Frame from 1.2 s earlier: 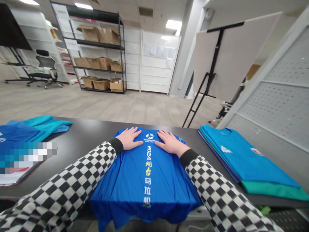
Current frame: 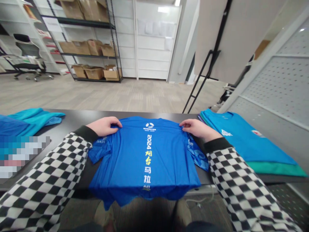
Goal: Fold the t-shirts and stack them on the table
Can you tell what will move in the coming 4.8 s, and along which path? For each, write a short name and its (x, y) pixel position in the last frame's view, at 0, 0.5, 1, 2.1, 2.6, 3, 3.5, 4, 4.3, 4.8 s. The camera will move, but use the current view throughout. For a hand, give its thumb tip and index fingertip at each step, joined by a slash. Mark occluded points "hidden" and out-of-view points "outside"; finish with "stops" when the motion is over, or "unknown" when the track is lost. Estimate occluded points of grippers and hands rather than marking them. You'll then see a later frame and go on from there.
blue 2024 marathon t-shirt: (147, 157) (140, 155) (132, 153) (131, 152) (131, 154) (140, 151) (149, 148) (151, 147) (148, 148) (146, 147)
left hand: (118, 130)/(122, 128) (116, 125)/(114, 124) (114, 123)/(110, 122) (114, 123)/(110, 122) unknown
right hand: (182, 130)/(179, 127) (181, 125)/(183, 126) (170, 136)/(175, 138) (177, 131)/(180, 136) (166, 133)/(163, 126) (162, 137)/(162, 124) (168, 133)/(166, 122) (168, 133)/(167, 123) (169, 131)/(167, 123) (176, 127)/(175, 121)

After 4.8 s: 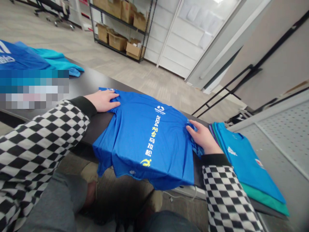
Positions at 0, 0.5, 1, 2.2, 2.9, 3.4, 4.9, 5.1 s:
blue 2024 marathon t-shirt: (151, 133) (151, 134) (153, 134) (154, 136) (152, 140) (153, 141) (148, 143) (148, 142)
left hand: (120, 102)/(119, 95) (119, 105)/(119, 97) (123, 105)/(125, 97) (122, 103)/(123, 104) (104, 142)/(105, 146) (110, 151)/(103, 156) (88, 142)/(83, 150) (90, 142)/(85, 147)
right hand: (187, 127)/(187, 121) (185, 132)/(187, 125) (187, 127)/(188, 121) (208, 145)/(204, 142) (177, 153)/(172, 146) (168, 154)/(163, 150) stops

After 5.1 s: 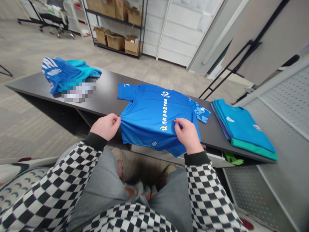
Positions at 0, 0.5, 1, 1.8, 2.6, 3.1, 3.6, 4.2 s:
left hand: (121, 119)/(118, 124) (136, 121)/(138, 114) (128, 121)/(132, 114) (119, 118)/(119, 118) (121, 120)/(121, 117) (123, 123)/(127, 115) (149, 147)/(149, 149) (137, 136)/(138, 138)
right hand: (177, 123)/(172, 122) (197, 126)/(193, 123) (199, 129)/(195, 125) (198, 142)/(197, 140) (199, 143)/(198, 140) (198, 142)/(197, 136) (153, 148)/(152, 149) (168, 146)/(166, 148)

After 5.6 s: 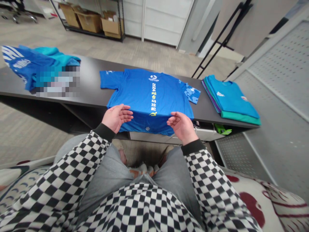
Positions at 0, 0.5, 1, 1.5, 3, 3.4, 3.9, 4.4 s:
left hand: (125, 103)/(129, 108) (128, 104)/(130, 106) (129, 105)/(131, 105) (123, 102)/(124, 95) (143, 77)/(139, 70) (144, 78)/(140, 71) (146, 77)/(145, 70) (146, 84)/(145, 75)
right hand: (176, 111)/(172, 114) (176, 110)/(171, 111) (173, 111)/(171, 110) (186, 107)/(181, 104) (170, 84)/(173, 78) (163, 81)/(165, 75) (180, 62)/(175, 63) (174, 70)/(166, 74)

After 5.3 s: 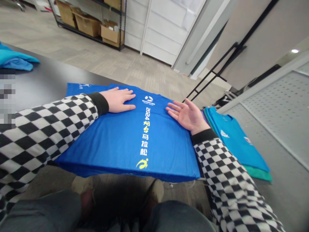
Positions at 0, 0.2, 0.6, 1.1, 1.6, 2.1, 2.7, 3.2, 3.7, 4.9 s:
left hand: (136, 107)/(137, 95) (136, 107)/(137, 95) (134, 107)/(135, 95) (178, 107)/(176, 103) (181, 115)/(178, 104) (178, 111)/(172, 100) (170, 99)/(168, 91) (179, 114)/(179, 105) (183, 119)/(181, 107) (193, 135)/(186, 117)
right hand: (185, 98)/(171, 101) (183, 100)/(172, 103) (185, 104)/(183, 99) (180, 112)/(176, 105) (179, 108)/(184, 105) stops

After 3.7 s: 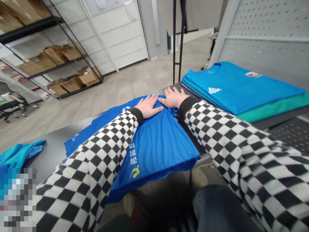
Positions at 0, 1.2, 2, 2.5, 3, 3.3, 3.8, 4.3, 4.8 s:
left hand: (164, 107)/(158, 96) (179, 115)/(166, 102) (191, 162)/(198, 153) (206, 231)/(210, 178) (159, 141)/(158, 122) (135, 122)/(130, 110) (130, 123)/(126, 113) (139, 119)/(132, 108) (121, 116)/(112, 110)

